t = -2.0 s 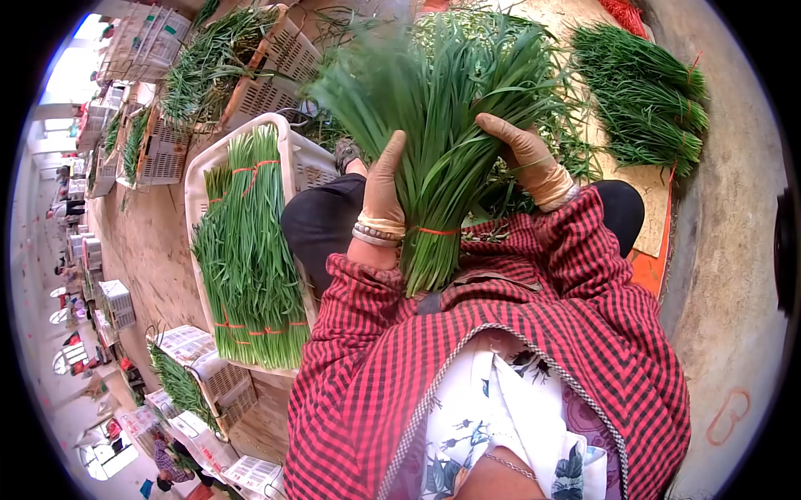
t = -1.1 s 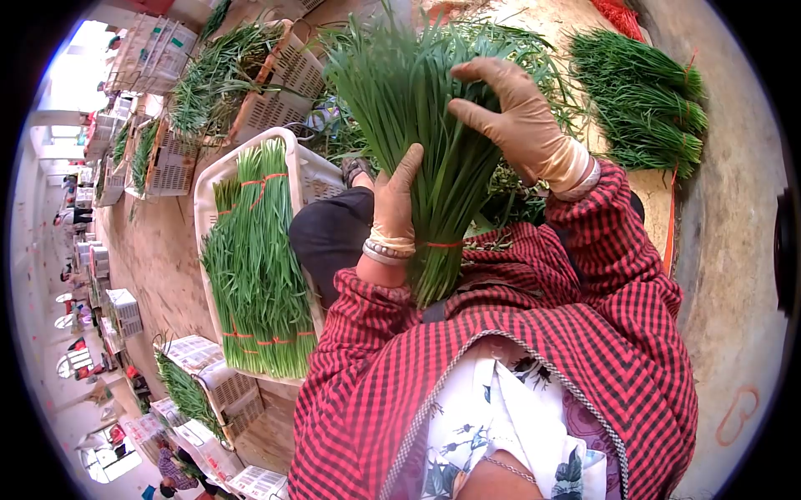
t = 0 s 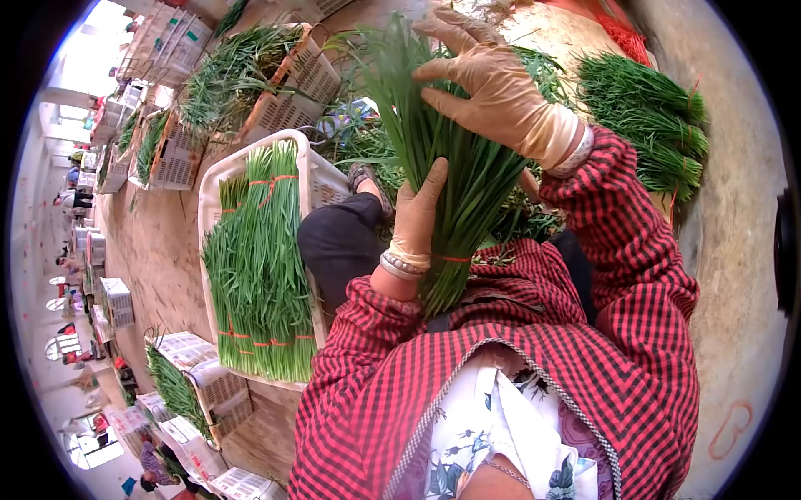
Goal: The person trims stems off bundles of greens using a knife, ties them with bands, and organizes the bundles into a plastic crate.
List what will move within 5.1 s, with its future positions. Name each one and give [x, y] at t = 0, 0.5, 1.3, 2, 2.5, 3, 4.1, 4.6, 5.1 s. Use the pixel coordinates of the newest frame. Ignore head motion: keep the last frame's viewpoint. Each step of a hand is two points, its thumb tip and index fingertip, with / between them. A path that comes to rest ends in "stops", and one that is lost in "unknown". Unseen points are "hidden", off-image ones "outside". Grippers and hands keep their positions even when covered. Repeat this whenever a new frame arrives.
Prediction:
bundle of green chives tied with a red band: [461, 175] [462, 179] [436, 201] [437, 193] [384, 142] [389, 148] [417, 173] [398, 167] [397, 169]
left hand: [440, 159]/[447, 153] [442, 162]/[446, 151] [391, 168]/[405, 161] [383, 167]/[415, 159] [328, 149]/[357, 126] [324, 144]/[348, 115] [400, 144]/[393, 118] [376, 158]/[335, 129] [423, 178]/[392, 141]
right hand: [430, 89]/[424, 73] [435, 98]/[438, 85] [473, 210]/[469, 177] [494, 206]/[488, 192] [542, 112]/[555, 65] [444, 217]/[429, 173] [462, 118]/[470, 81] [374, 130]/[377, 100] [360, 148]/[366, 117]

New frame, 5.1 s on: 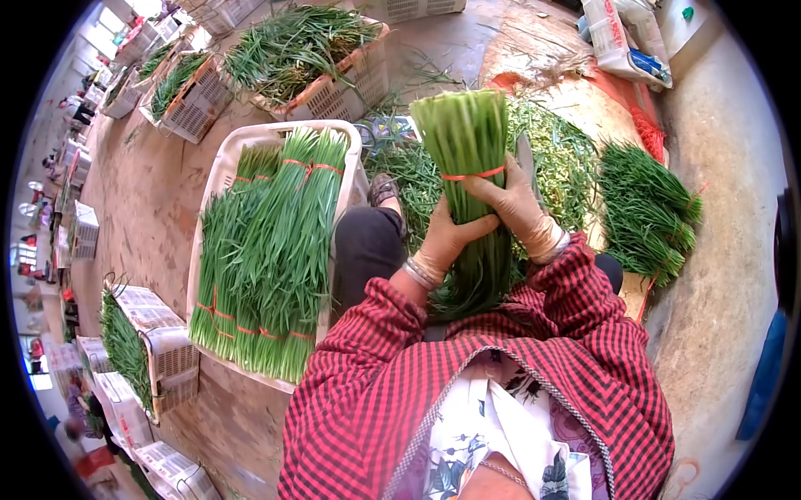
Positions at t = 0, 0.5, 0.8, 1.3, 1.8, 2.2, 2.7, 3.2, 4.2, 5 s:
bundle of green chives tied with a red band: [478, 206] [445, 221] [434, 215] [454, 207] [451, 186] [278, 156] [179, 258] [247, 190] [256, 212] [256, 212]
left hand: [494, 221]/[469, 178] [390, 194]/[440, 174] [373, 190]/[434, 168] [466, 206]/[457, 178] [476, 195]/[457, 151] [299, 172]/[251, 113] [191, 255]/[168, 232] [255, 183]/[239, 168] [232, 295]/[208, 270] [252, 241]/[253, 240]
right hand: [468, 180]/[469, 151] [442, 217]/[453, 163] [456, 209]/[464, 155] [468, 224]/[454, 190] [459, 215]/[451, 151] [424, 232]/[409, 206] [467, 255]/[462, 239] [457, 273]/[458, 258] [439, 278]/[436, 261] [445, 290]/[445, 273]

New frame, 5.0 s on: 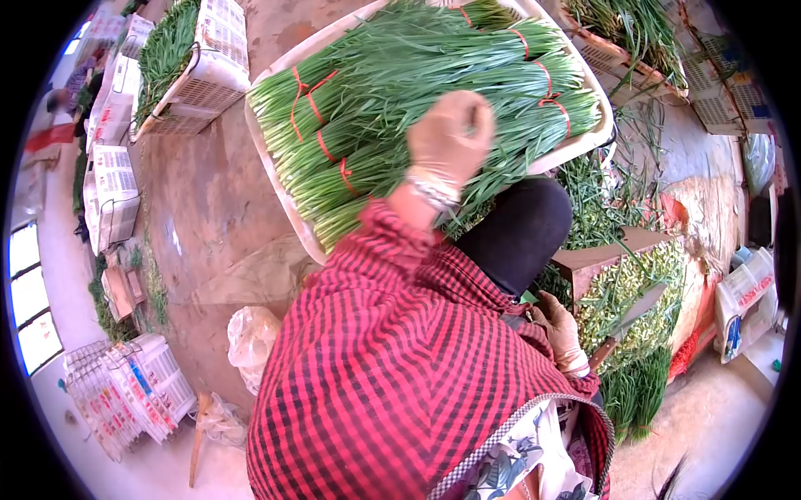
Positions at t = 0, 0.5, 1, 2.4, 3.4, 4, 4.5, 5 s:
left hand: [483, 108]/[481, 106] [385, 114]/[377, 119] [332, 119]/[334, 120] [358, 43]/[352, 50] [488, 61]/[464, 31] [661, 337]/[671, 338] [629, 367]/[643, 361] [631, 367]/[642, 363]
right hand: [532, 310]/[540, 293] [529, 311]/[538, 295] [528, 312]/[536, 296] [529, 308]/[536, 293] [617, 407]/[625, 405] [515, 413]/[510, 415] [599, 406]/[592, 408] [601, 417]/[593, 417]

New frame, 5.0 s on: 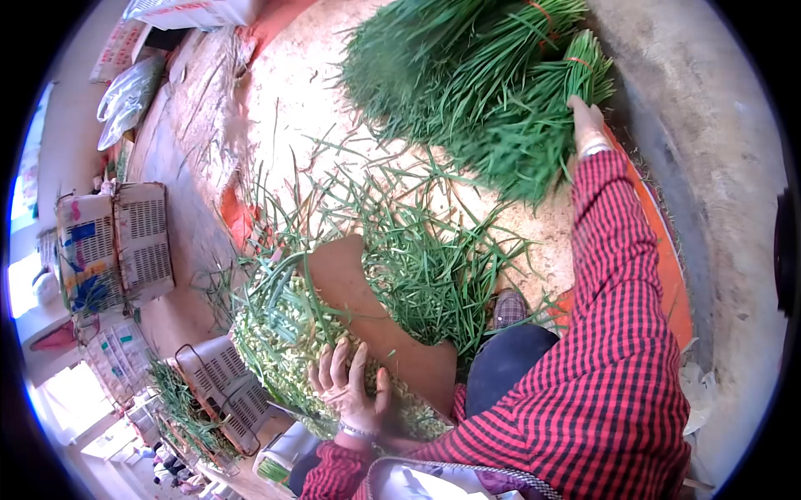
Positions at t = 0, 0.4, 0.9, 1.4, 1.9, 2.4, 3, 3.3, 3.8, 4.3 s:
bundle of green chives with a long-tailed red tie: [551, 119] [604, 358] outside outside [321, 464] [321, 457] [318, 455] [318, 458] outside [335, 493]
knife with a wooden handle: [356, 423] [356, 423] [342, 435] [329, 385] [348, 417] [352, 399] [351, 412] [314, 381] [349, 407] [386, 431]
left hand: [379, 373]/[361, 347] [366, 388]/[336, 357] outside [317, 491]/[280, 491] [354, 427]/[289, 418] [349, 419]/[323, 412] [351, 419]/[320, 408] [349, 423]/[317, 411] outside [309, 473]/[312, 464]
right hand: [569, 100]/[577, 105] [629, 281]/[632, 220] outside/[344, 498] [362, 455]/[360, 440] [389, 476]/[377, 470] [391, 449]/[395, 441] [386, 450]/[394, 435] [363, 404]/[361, 388] [327, 488]/[334, 475] outside/[350, 468]

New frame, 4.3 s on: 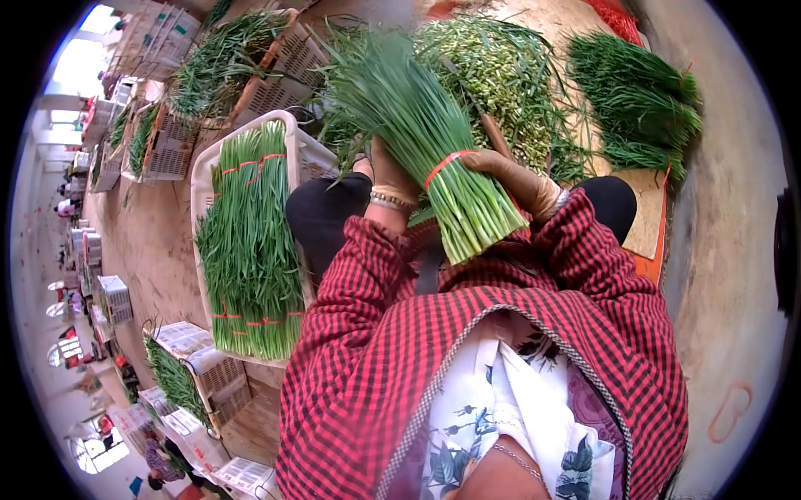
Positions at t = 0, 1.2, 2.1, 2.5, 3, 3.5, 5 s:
bundle of green chives with a long-tailed red tie: [423, 140] [447, 101] [444, 134] [450, 142] [452, 122] [466, 115] [429, 128]
left hand: [380, 121]/[417, 107] [415, 69]/[430, 67] [395, 89]/[410, 88] [402, 101]/[420, 100] [415, 82]/[421, 82] [439, 90]/[442, 86] [435, 132]/[438, 110]
right hand: [471, 156]/[464, 141] [467, 154]/[472, 119] [510, 72]/[506, 70] [532, 78]/[521, 77] [539, 62]/[543, 62] [531, 55]/[536, 52] [438, 99]/[439, 100]

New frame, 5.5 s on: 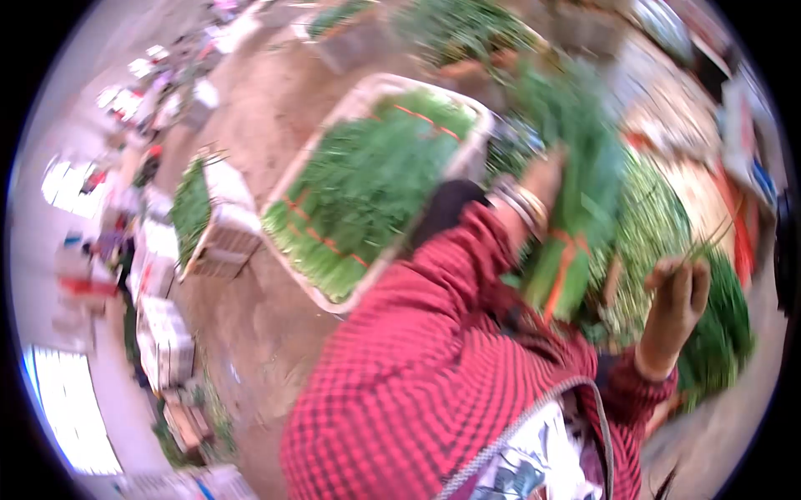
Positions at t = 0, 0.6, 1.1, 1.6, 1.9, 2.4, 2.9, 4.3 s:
bundle of green chives with a long-tailed red tie: [573, 200] [566, 185] [577, 227] [577, 238] [579, 238] [582, 239] [568, 233] [558, 220]
left hand: [560, 141]/[578, 159] [554, 125]/[568, 131] [567, 166]/[582, 179] [582, 186]/[591, 196] [579, 188]/[590, 200] [577, 185]/[594, 200] [565, 179]/[579, 186] [540, 177]/[562, 182]
right hand: [681, 269]/[684, 257] [650, 277]/[667, 258] [593, 267]/[594, 264] [581, 242]/[589, 237] [583, 237]/[581, 243] [603, 226]/[598, 229] [696, 243]/[703, 242] [575, 276]/[577, 274]

